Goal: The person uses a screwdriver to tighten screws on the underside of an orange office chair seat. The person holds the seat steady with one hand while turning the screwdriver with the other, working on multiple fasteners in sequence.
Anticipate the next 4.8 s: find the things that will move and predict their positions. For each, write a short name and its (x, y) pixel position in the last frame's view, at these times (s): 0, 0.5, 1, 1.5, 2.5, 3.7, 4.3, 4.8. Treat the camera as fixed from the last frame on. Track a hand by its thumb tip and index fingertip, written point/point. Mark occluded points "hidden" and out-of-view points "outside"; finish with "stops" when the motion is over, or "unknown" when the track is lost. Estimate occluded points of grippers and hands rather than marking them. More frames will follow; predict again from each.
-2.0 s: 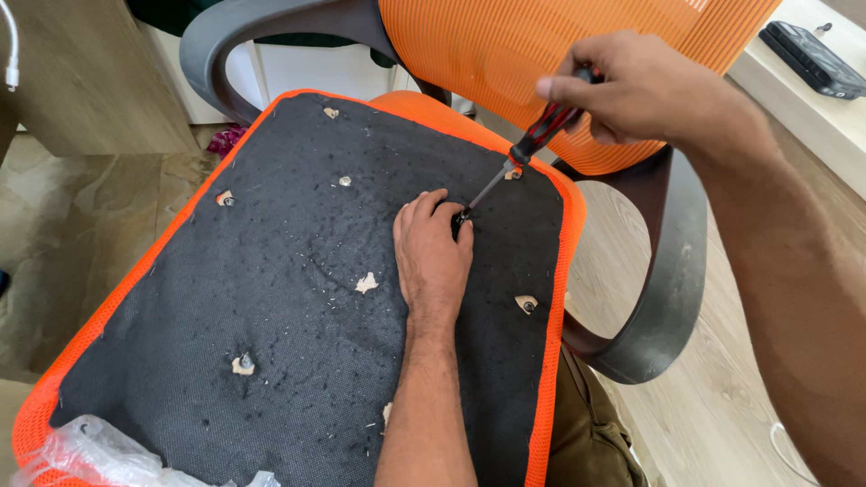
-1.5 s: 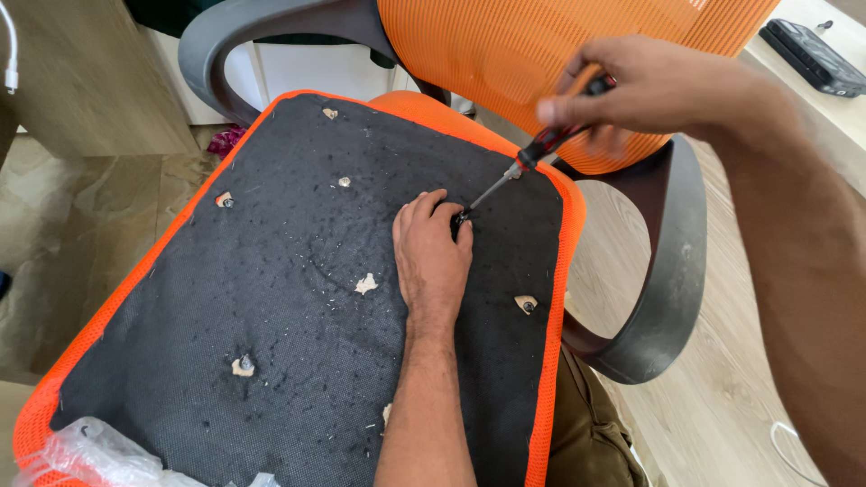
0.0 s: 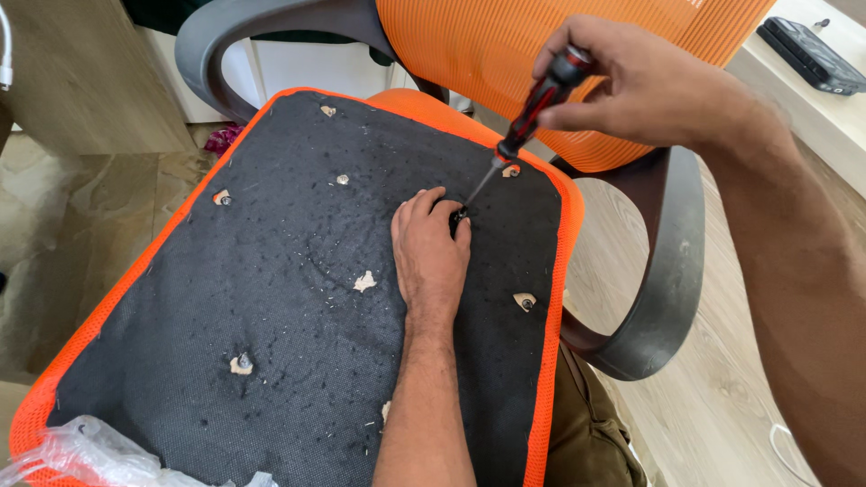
red and black screwdriver: (521, 131) (522, 135) (627, 154) (580, 256) (554, 219) (429, 416) (473, 357) (519, 303)
orange seat cushion with black underside: (323, 299) (324, 301) (334, 305) (336, 321) (336, 321) (334, 311) (388, 318) (444, 309)
orange office chair with gray armrests: (457, 123) (457, 123) (457, 123) (457, 123) (457, 123) (457, 123) (457, 123) (371, 140)
small black screw: (457, 216) (457, 217) (479, 311) (501, 407) (496, 397) hidden hidden hidden
left hand: (466, 221)/(456, 205) (469, 219)/(455, 205) (462, 254)/(446, 219) (413, 310)/(377, 266) (486, 408)/(481, 383) (96, 302)/(95, 320) (159, 393)/(159, 427) (319, 453)/(320, 482)
right hand: (530, 116)/(543, 83) (538, 124)/(535, 85) (638, 56)/(617, 70) (529, 218)/(537, 202) (557, 173)/(560, 154) outside/(342, 414) (425, 419)/(439, 342) (477, 341)/(498, 290)

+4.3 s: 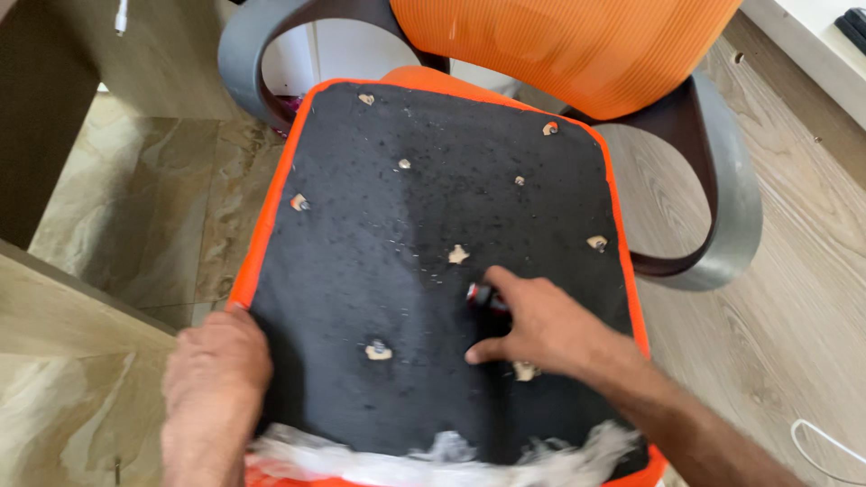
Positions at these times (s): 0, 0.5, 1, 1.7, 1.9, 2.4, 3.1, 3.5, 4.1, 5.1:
red and black screwdriver: (521, 311) (567, 271) (533, 273) (539, 328) (544, 328) (655, 308) (784, 260) (762, 262) (760, 257) (744, 243)
orange seat cushion with black underside: (440, 271) (492, 270) (507, 255) (532, 225) (531, 223) (525, 224) (522, 217) (520, 218) (525, 219) (527, 218)
orange office chair with gray armrests: (494, 95) (437, 100) (373, 108) (300, 174) (303, 168) stops
left hand: (232, 310)/(228, 343) (366, 384)/(363, 411) (451, 396)/(444, 418) (565, 397)/(555, 409) (558, 382)/(553, 396) (541, 350)/(546, 347) (632, 293)/(628, 289) (625, 298)/(624, 292) (624, 303)/(624, 288) (624, 307)/(622, 291)
right hand: (472, 361)/(488, 296) (522, 301)/(544, 259) (491, 288)/(518, 262) (505, 356)/(501, 292) (527, 344)/(506, 300) (639, 279)/(635, 267) (860, 216)/(852, 228) (813, 219)/(813, 233) (818, 208)/(809, 230) (802, 183)/(792, 210)

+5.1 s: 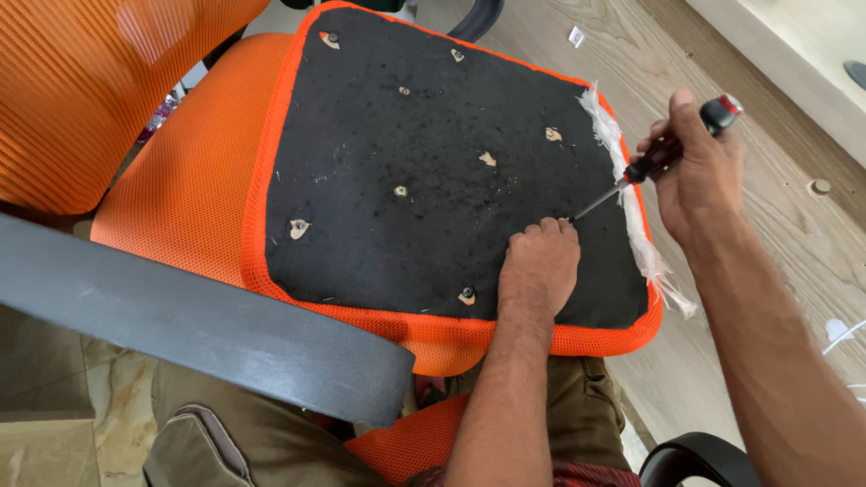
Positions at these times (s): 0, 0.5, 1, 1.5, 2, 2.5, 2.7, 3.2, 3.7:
red and black screwdriver: (654, 162) (655, 167) (651, 161) (647, 159) (659, 162) (648, 156) (650, 156) (713, 191) (687, 235)
orange seat cushion with black underside: (452, 181) (451, 179) (458, 179) (458, 179) (458, 181) (453, 181) (452, 179) (457, 179) (440, 199)
right hand: (693, 95)/(688, 123) (702, 101)/(691, 130) (680, 105)/(682, 123) (655, 137)/(684, 112) (677, 114)/(687, 130) (696, 90)/(673, 115) (678, 93)/(675, 128) (658, 145)/(674, 160) (612, 220)/(664, 216)

